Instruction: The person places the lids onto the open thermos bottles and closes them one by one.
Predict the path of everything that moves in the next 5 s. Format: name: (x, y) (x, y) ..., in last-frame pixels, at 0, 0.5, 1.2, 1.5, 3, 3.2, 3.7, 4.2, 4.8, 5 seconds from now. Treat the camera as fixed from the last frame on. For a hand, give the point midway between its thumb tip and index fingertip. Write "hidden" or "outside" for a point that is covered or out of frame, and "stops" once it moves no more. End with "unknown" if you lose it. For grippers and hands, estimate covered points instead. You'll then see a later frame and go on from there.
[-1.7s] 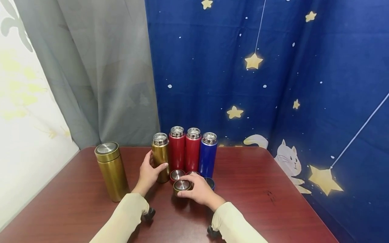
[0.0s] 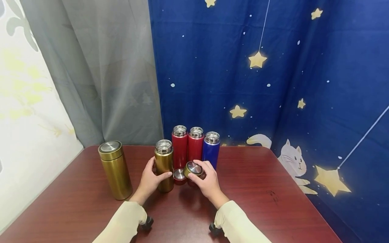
gold thermos bottle: (165, 166) (167, 168) (172, 171) (174, 172) (182, 173) stops
gold lid with steel top: (193, 170) (194, 163) (190, 153) (190, 151) (190, 147) (190, 146) (188, 147) (185, 148) stops
left hand: (162, 164) (164, 167) (169, 169) (172, 170) (180, 170) stops
right hand: (187, 168) (190, 161) (188, 152) (188, 151) (187, 146) (186, 146) (184, 147) (180, 147) (181, 150) (180, 150)

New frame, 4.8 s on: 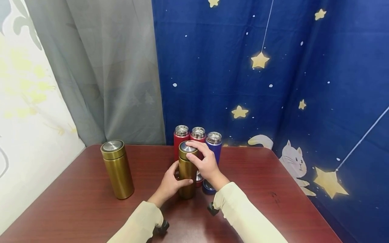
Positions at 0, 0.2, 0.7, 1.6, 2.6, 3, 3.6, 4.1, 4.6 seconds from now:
right hand: (183, 149) (183, 150) (185, 151) (179, 151) (187, 151) (192, 151) (186, 150) (183, 152) (181, 152)

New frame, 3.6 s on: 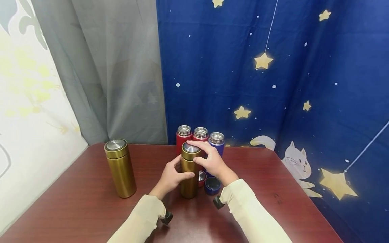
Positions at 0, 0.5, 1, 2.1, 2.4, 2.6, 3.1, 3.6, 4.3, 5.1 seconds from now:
gold thermos bottle: (189, 171) (189, 171) (189, 172) (189, 171) (189, 171) (189, 171) (188, 180) (189, 171) (189, 172) (188, 180)

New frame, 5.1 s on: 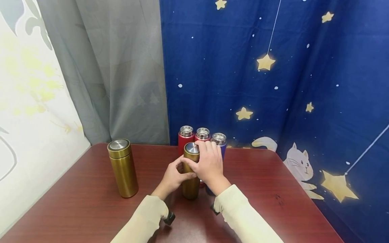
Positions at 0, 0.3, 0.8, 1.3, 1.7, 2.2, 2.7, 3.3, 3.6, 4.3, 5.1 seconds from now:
gold thermos bottle: (190, 181) (192, 172) (191, 172) (191, 172) (192, 171) (191, 172) (192, 171) (191, 172) (191, 171) (191, 180) (190, 182)

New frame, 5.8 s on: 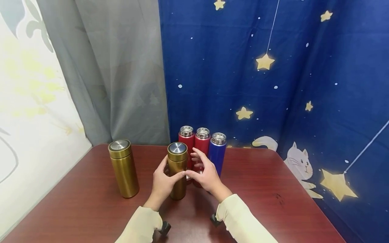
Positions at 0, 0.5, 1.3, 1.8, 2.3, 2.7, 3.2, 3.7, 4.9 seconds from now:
gold thermos bottle: (177, 172) (164, 168) (160, 164) (158, 161) (156, 159) stops
gold lid with steel top: (177, 151) (163, 148) (159, 144) (156, 141) (154, 139) stops
left hand: (174, 162) (161, 158) (156, 154) (154, 151) (151, 149) (150, 149) (147, 151) (150, 158) (174, 154)
right hand: (187, 160) (182, 166) (179, 174) (179, 176) (178, 178) (178, 178) (178, 179) (179, 180) (186, 179)

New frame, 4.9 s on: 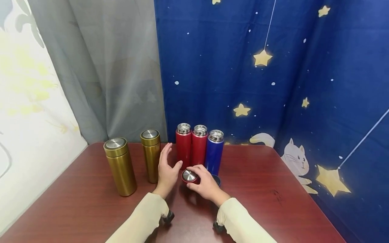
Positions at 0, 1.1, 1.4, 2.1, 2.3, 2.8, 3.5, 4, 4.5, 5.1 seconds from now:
red thermos bottle: (184, 146) (184, 146) (184, 147) (184, 152) (184, 154) (183, 157) (182, 161) (183, 163) stops
red lid with steel top: (190, 177) (194, 173) (196, 172) (199, 167) (199, 166) (202, 161) (201, 153) (200, 147) (195, 144) (189, 141)
left hand: (172, 152) (177, 143) (177, 144) (178, 148) (178, 150) (177, 154) (177, 157) (178, 159) stops
right hand: (184, 177) (188, 172) (190, 170) (195, 163) (196, 162) (197, 158) (196, 152) (196, 146) (191, 143) (184, 140)

